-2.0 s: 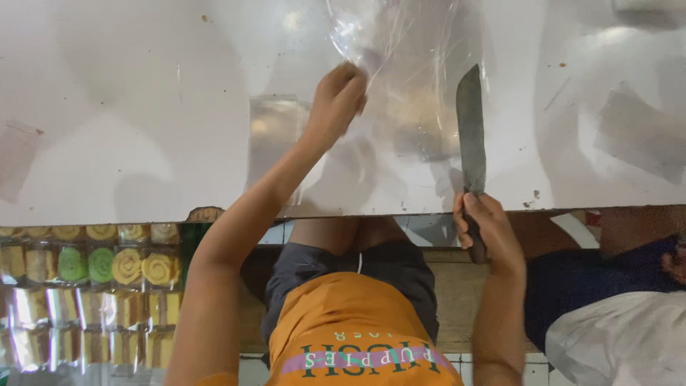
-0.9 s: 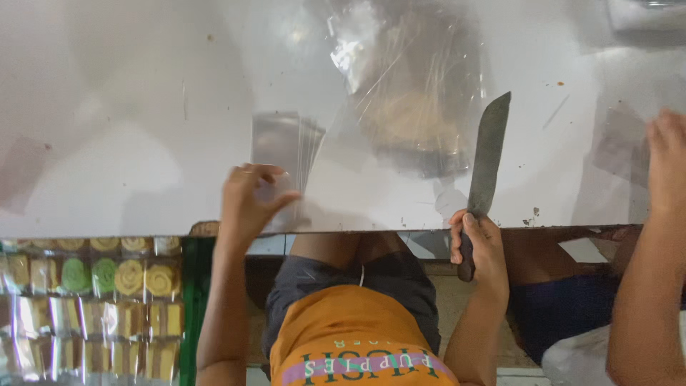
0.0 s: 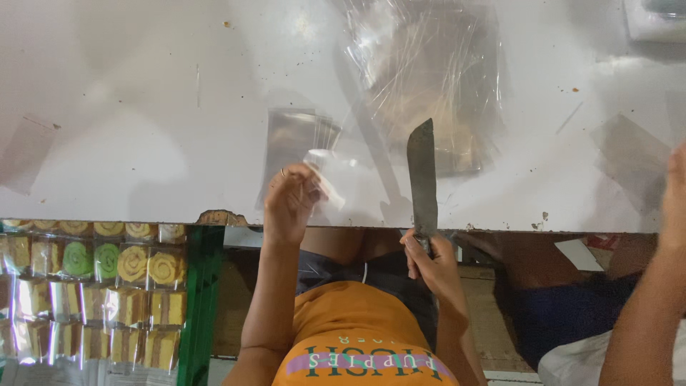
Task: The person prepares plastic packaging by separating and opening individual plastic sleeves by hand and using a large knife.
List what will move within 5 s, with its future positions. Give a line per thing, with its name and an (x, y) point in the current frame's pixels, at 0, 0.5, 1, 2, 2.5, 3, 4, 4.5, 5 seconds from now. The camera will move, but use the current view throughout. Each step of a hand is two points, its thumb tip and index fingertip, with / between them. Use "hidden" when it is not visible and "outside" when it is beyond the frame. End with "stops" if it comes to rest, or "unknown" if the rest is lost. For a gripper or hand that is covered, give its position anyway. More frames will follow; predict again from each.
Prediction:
large knife with dark handle: (424, 198) (410, 220) (384, 248) (370, 210) (397, 221) (461, 170) (370, 244) (377, 241) (389, 209)
clear plastic sleeve: (330, 184) (303, 166) (303, 162) (353, 186) (301, 179) (364, 189) (306, 122) (299, 126) (362, 183)
left hand: (296, 175)/(311, 175) (316, 163)/(284, 137) (322, 169)/(287, 134) (347, 192)/(353, 200) (292, 186)/(290, 181) (344, 191)/(331, 154) (328, 155)/(323, 136) (316, 152)/(311, 134) (370, 197)/(368, 177)
right hand: (411, 238)/(402, 243) (399, 255)/(400, 276) (389, 285)/(395, 298) (371, 252)/(380, 288) (401, 258)/(413, 292) (405, 208)/(405, 205) (377, 273)/(384, 291) (383, 271)/(387, 290) (387, 250)/(380, 264)

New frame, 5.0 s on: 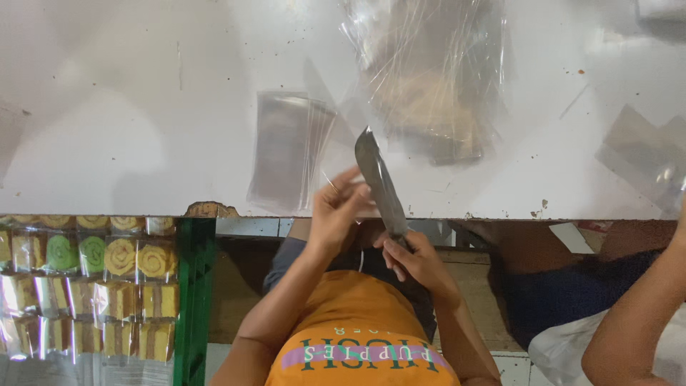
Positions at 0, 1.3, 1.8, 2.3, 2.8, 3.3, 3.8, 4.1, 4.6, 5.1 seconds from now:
large knife with dark handle: (387, 198) (396, 208) (387, 221) (400, 222) (399, 221) (403, 221) (397, 220) (393, 223) (393, 219) (399, 223)
clear plastic sleeve: (359, 172) (286, 118) (324, 144) (326, 162) (338, 198) (336, 210) (348, 219) (350, 217) (362, 226) (352, 231)
left hand: (368, 187)/(365, 164) (290, 140)/(310, 130) (311, 151)/(329, 156) (303, 149)/(322, 160) (348, 200)/(349, 201) (345, 212)/(345, 213) (356, 225)/(354, 224) (363, 226)/(362, 222) (376, 236)/(373, 235) (360, 222)/(360, 223)
right hand: (385, 240)/(378, 255) (396, 248)/(400, 265) (397, 260)/(399, 270) (409, 260)/(406, 268) (411, 256)/(400, 261) (414, 252)/(395, 254) (407, 253)/(407, 273) (400, 254)/(420, 283) (402, 248)/(424, 280) (409, 251)/(423, 280)

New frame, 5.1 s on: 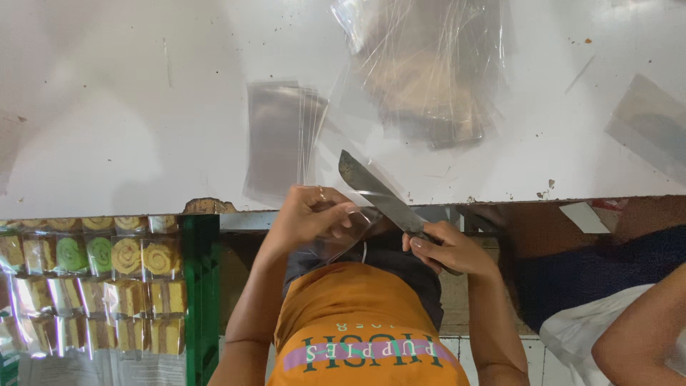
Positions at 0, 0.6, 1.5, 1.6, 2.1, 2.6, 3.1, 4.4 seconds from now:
large knife with dark handle: (396, 209) (410, 220) (499, 147) (507, 147) (507, 154) (423, 169) (425, 173) (373, 211)
clear plastic sleeve: (348, 220) (323, 225) (353, 150) (387, 93) (414, 53) hidden hidden hidden
clear plastic sleeve: hidden hidden hidden hidden hidden (265, 144) (198, 151) (242, 79)
left hand: (355, 211)/(355, 211) (328, 208)/(328, 207) (325, 112)/(328, 132) (360, 55)/(359, 69) (377, 30)/(372, 9) (271, 163)/(258, 156) (234, 169)/(218, 164) (276, 104)/(261, 101)
right hand: (406, 238)/(423, 267) (428, 244)/(437, 270) (487, 188)/(476, 207) (489, 185)/(474, 201) (486, 188)/(466, 201) (431, 218)/(422, 192) (432, 210)/(429, 184) (398, 257)/(380, 236)

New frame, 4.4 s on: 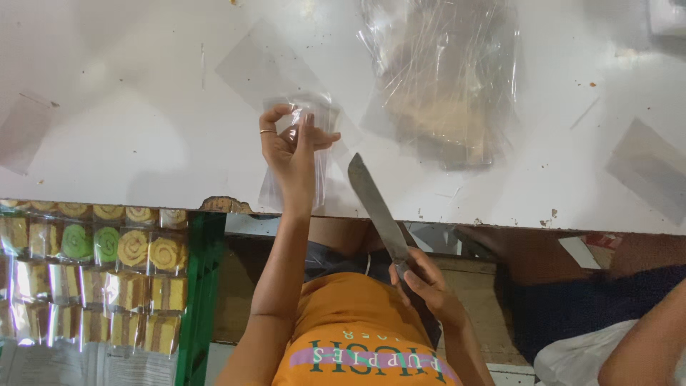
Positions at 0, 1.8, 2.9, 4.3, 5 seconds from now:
large knife with dark handle: (386, 225) (449, 189) (378, 239) (419, 211) (383, 237)
clear plastic sleeve: (281, 91) (375, 188) (300, 125) (276, 162) (338, 183)
left hand: (310, 116)/(295, 112) (336, 178)/(341, 190) (332, 146)/(332, 154) (280, 151)/(281, 178) (328, 169)/(317, 185)
right hand: (407, 272)/(390, 250) (423, 237)/(423, 226) (391, 274)/(383, 275) (414, 252)/(424, 274) (398, 268)/(385, 262)

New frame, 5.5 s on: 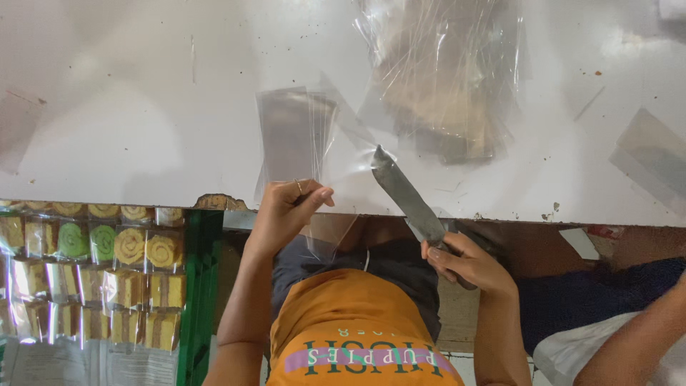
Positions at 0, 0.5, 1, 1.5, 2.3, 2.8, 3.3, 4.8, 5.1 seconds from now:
large knife with dark handle: (420, 214) (408, 212) (385, 204) (405, 200) (489, 187) (481, 160) (540, 166) (554, 171) (560, 171)
clear plastic sleeve: (341, 193) (336, 177) (366, 161) (341, 156) (304, 167) (407, 180) (428, 31) hidden hidden
clear plastic sleeve: hidden hidden hidden hidden hidden hidden hidden (289, 151) (270, 133)
left hand: (332, 192)/(330, 207) (325, 186)/(315, 156) (326, 189)/(377, 144) (365, 163)/(369, 156) (307, 161)/(303, 164) (387, 194)/(397, 187) (416, 62)/(419, 2) (274, 144)/(264, 134) (259, 130)/(252, 123)
right hand: (427, 248)/(414, 248) (421, 248)/(407, 227) (392, 248)/(376, 242) (405, 244)/(388, 246) (466, 228)/(456, 233) (447, 203)/(445, 183) (489, 192)/(479, 187) (490, 196)/(480, 194) (492, 195)/(483, 194)

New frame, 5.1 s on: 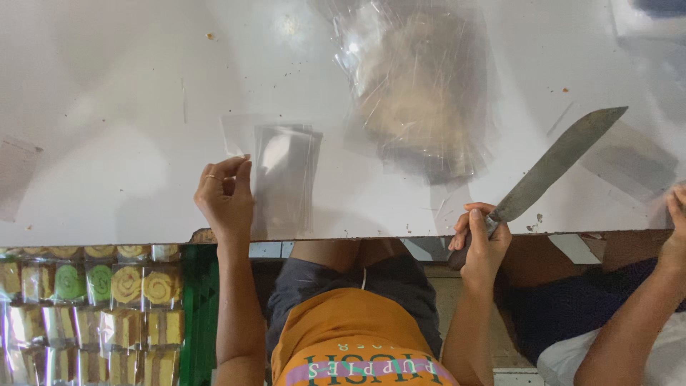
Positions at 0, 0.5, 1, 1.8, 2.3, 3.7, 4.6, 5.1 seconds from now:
large knife with dark handle: (534, 184) (406, 212) (368, 238) (363, 236) (384, 222) (365, 217) (375, 205) (363, 217)
clear plastic sleeve: (257, 166) (272, 179) (266, 115) (253, 119) (259, 154) (329, 185) (352, 198) (297, 124)
left hand: (247, 164)/(239, 158) (253, 146)/(256, 147) (266, 138)/(216, 119) (300, 148)/(256, 117) (315, 162)/(273, 124) (346, 187)/(345, 181) (362, 194)/(366, 191) (305, 163)/(321, 169)
right hand: (474, 210)/(465, 209) (390, 246)/(386, 251) (374, 275)/(369, 276) (372, 274)/(367, 273) (388, 261)/(382, 257) (367, 255)/(374, 283) (375, 247)/(365, 260) (366, 255)/(369, 280)

